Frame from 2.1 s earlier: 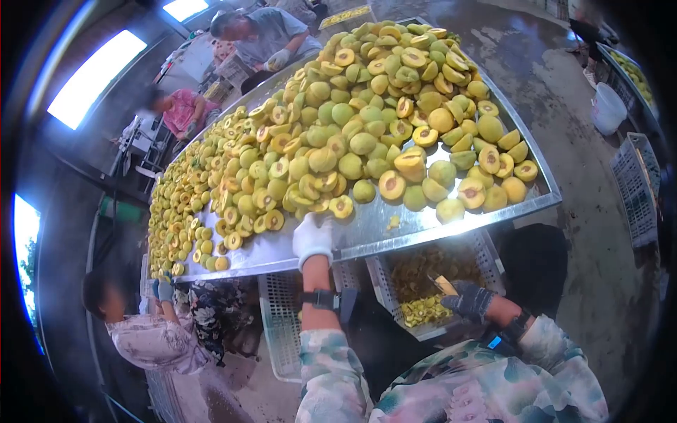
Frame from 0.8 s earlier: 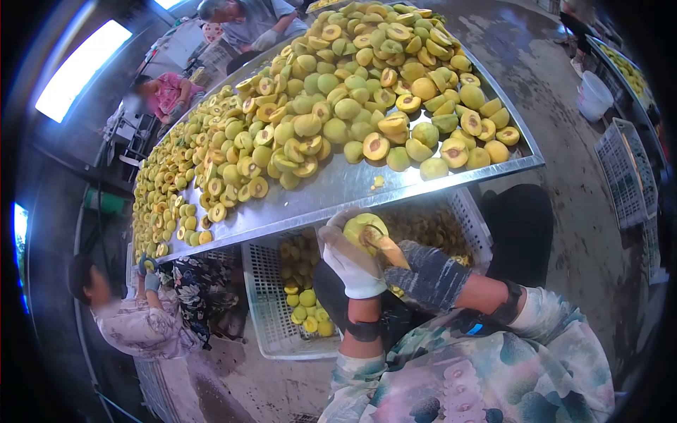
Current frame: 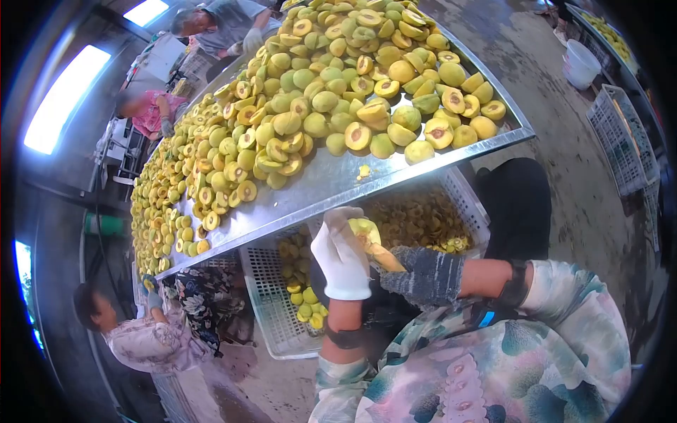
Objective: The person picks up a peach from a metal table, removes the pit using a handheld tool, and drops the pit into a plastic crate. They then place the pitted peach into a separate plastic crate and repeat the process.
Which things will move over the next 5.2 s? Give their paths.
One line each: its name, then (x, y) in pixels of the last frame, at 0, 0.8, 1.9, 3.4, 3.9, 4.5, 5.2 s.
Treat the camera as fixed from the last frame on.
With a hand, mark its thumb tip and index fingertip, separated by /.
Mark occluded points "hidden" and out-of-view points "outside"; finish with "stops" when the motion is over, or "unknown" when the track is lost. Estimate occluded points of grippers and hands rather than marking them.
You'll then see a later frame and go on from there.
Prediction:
wooden-handled pitting tool: (384, 257) (393, 244) (424, 237) (386, 244) (390, 245) (397, 253) (433, 229)
yellow-green peach half: (364, 233) (382, 219) hidden hidden hidden hidden hidden
left hand: (317, 224)/(350, 212) (369, 199)/(386, 202) (255, 200)/(232, 192) (344, 218)/(355, 212) (344, 221)/(355, 214) (331, 207)/(353, 204) (281, 164)/(266, 169)
right hand: (381, 282)/(371, 268) (404, 261)/(395, 269) (423, 253)/(432, 253) (390, 265)/(395, 251) (389, 266)/(391, 262) (408, 266)/(404, 275) (431, 245)/(438, 247)

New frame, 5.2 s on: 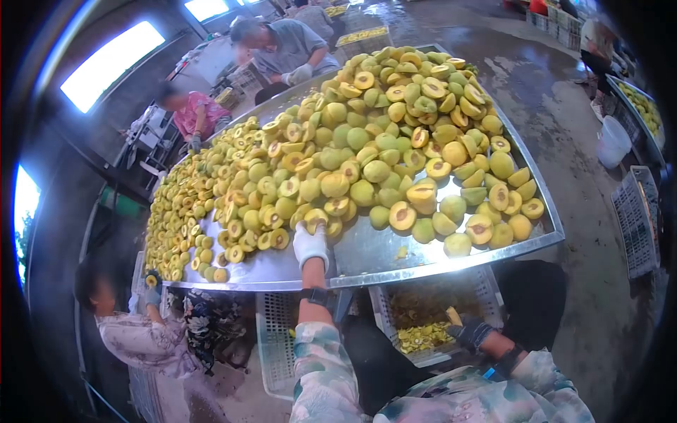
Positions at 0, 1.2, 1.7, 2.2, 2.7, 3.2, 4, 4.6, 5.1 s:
wooden-handled pitting tool: (453, 315) (450, 302) (422, 305) (423, 316) (425, 322) (429, 314) (425, 333) (430, 328) (430, 341)
large yellow-green peach half: (315, 220) (165, 192) (393, 283) (413, 301) (411, 315) (416, 312) (408, 330) (416, 325) (432, 329)
left hand: (321, 225)/(304, 224) (163, 206)/(169, 196) (358, 273)/(391, 263) (393, 292)/(396, 282) (380, 302)/(415, 290) (390, 322)/(403, 286) (375, 315)/(413, 304) (423, 338)/(390, 301) (414, 314)/(430, 304)
right hand: (447, 330)/(453, 331) (448, 331)/(447, 325) (414, 328)/(418, 315) (416, 338)/(421, 324) (422, 343)/(422, 329) (423, 343)/(425, 323) (431, 353)/(431, 329) (430, 356)/(422, 343) (430, 363)/(422, 356)

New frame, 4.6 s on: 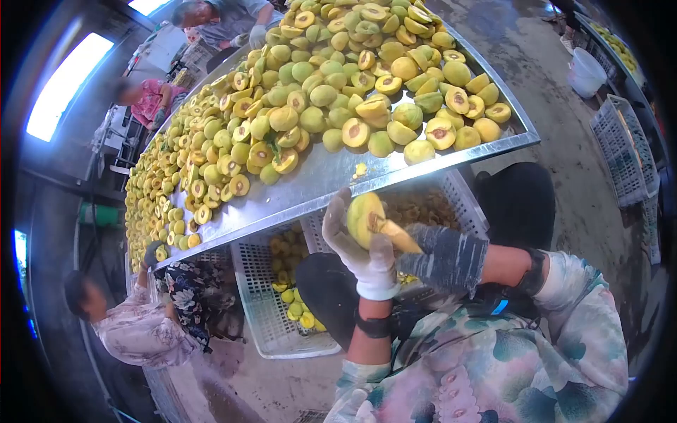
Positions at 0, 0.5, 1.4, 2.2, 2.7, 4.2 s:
wooden-handled pitting tool: (396, 235) (401, 253) (419, 240) (412, 219) (381, 228) (427, 230)
large yellow-green peach half: (366, 219) (393, 229) hidden hidden hidden hidden
yellow peach half: (286, 161) (286, 161) (286, 161) (291, 163) (349, 212) hidden
left hand: (379, 235)/(336, 201) (365, 210)/(390, 205) (255, 222)/(228, 225) (281, 160)/(290, 156) (309, 201)/(333, 186) (254, 232)/(223, 225)
right hand: (401, 268)/(391, 255) (406, 280)/(396, 273) (417, 256)/(426, 255) (410, 243)/(414, 238) (376, 259)/(378, 250) (422, 243)/(427, 247)

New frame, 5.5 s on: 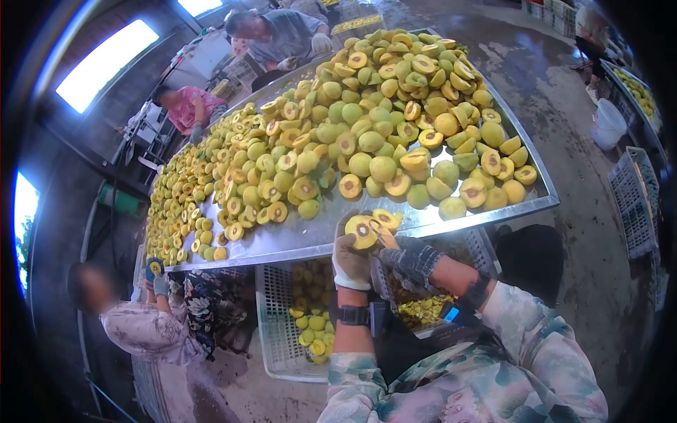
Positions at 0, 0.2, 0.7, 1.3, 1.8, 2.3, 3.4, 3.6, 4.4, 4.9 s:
wooden-handled pitting tool: (385, 237) (380, 237) (380, 246) (391, 257) (401, 289) (415, 308) (447, 258) (433, 270) (415, 286) (427, 297)
yellow peach half: (361, 231) (360, 232) (368, 237) (380, 244) (397, 267) (343, 282) hidden hidden hidden hidden
golden peach half: (386, 220) (386, 220) (386, 220) (386, 220) (386, 220) (386, 220) (387, 222) (387, 242) (396, 271) (410, 286)
left hand: (353, 237)/(357, 212) (354, 237)/(358, 212) (350, 225)/(363, 223) (365, 223)/(378, 225) (377, 247)/(396, 247) (321, 267)/(332, 263) (375, 212)/(376, 212) (373, 231)/(375, 231) (349, 263)/(387, 251) (390, 248)/(414, 268)
right hand: (382, 253)/(380, 256) (377, 254)/(375, 257) (377, 262)/(378, 265) (395, 266)/(391, 275) (410, 302)/(408, 313) (424, 315)/(415, 323) (444, 282)/(440, 275) (426, 295)/(424, 287) (412, 313)/(416, 293) (426, 319)/(420, 305)

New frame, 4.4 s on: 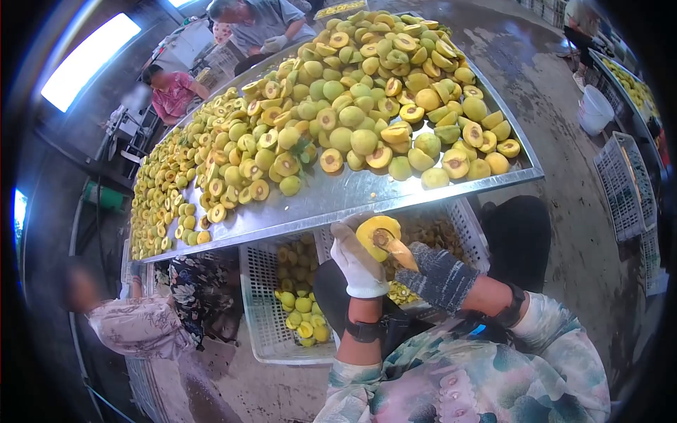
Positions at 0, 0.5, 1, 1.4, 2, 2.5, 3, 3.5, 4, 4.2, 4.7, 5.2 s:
wooden-handled pitting tool: (400, 252) (412, 264) (405, 263) (407, 268) (436, 256) (435, 252) (403, 223) (399, 247) (407, 259) (429, 277) (436, 262) (409, 227)
golden peach half: (379, 236) (395, 252) (400, 241) (367, 229) hidden hidden hidden hidden hidden hidden hidden hidden
yellow peach half: (331, 161) (331, 161) (331, 161) (331, 161) (331, 161) (337, 163) (370, 199) (386, 226) (371, 229) (301, 257) hidden hidden
yellow-green peach half: (364, 142) (364, 142) (364, 142) (364, 142) (364, 142) (364, 142) (364, 142) (364, 142) (364, 142) (364, 142) (367, 142) (355, 198)
left hand: (330, 227)/(369, 218) (372, 211)/(398, 235) (383, 215)/(401, 226) (333, 214)/(363, 214) (253, 227)/(233, 220) (342, 167)/(328, 159) (340, 184)/(363, 181) (362, 213)/(375, 207) (340, 215)/(366, 211) (296, 243)/(288, 238) (378, 156)/(369, 130) (326, 186)/(351, 173)
right hand: (398, 280)/(402, 260) (413, 286)/(406, 273) (407, 285)/(401, 287) (417, 278)/(408, 289) (435, 272)/(444, 271) (432, 266)/(436, 261) (402, 249)/(401, 235) (398, 275)/(392, 263) (427, 268)/(410, 280) (428, 291)/(425, 281) (432, 275)/(437, 270) (410, 247)/(411, 234)

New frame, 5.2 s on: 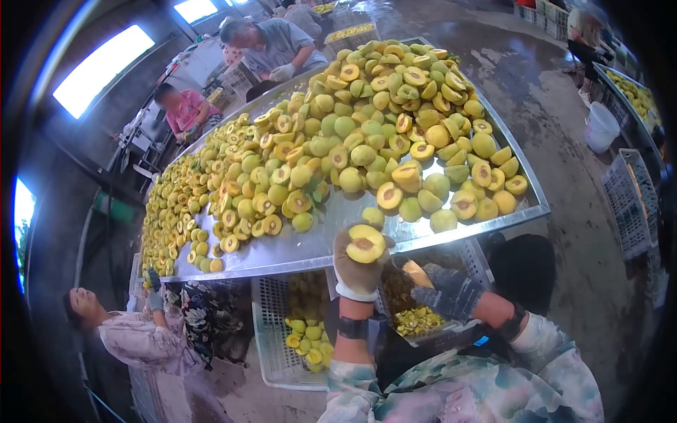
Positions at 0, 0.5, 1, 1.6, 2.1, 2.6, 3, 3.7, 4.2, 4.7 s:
wooden-handled pitting tool: (416, 274) (395, 288) (409, 299) (420, 305) (412, 302) (400, 318) (424, 308) (426, 274) (412, 285) (420, 293)
yellow-green peach half: (365, 244) (379, 277) (390, 294) (398, 296) (405, 283) (359, 290) hidden hidden hidden hidden
yellow-green peach half: (372, 218) (372, 218) (372, 218) (372, 218) (372, 218) (372, 218) (372, 218) (368, 237) (375, 272) (391, 278)
left hand: (338, 233)/(362, 221) (345, 261)/(381, 257) (363, 270)/(398, 274) (388, 267)/(413, 283) (389, 267)/(404, 264) (330, 278)/(356, 269) (312, 264)/(282, 250) (344, 230)/(369, 223) (353, 266)/(375, 248) (393, 306)/(385, 250)
right hand: (416, 293)/(418, 279) (394, 313)/(395, 290) (415, 322)/(415, 303) (420, 329)/(415, 315) (408, 323)/(406, 323) (409, 323)/(404, 329) (425, 325)/(434, 322) (424, 296)/(427, 294) (407, 310)/(404, 297) (413, 325)/(413, 306)

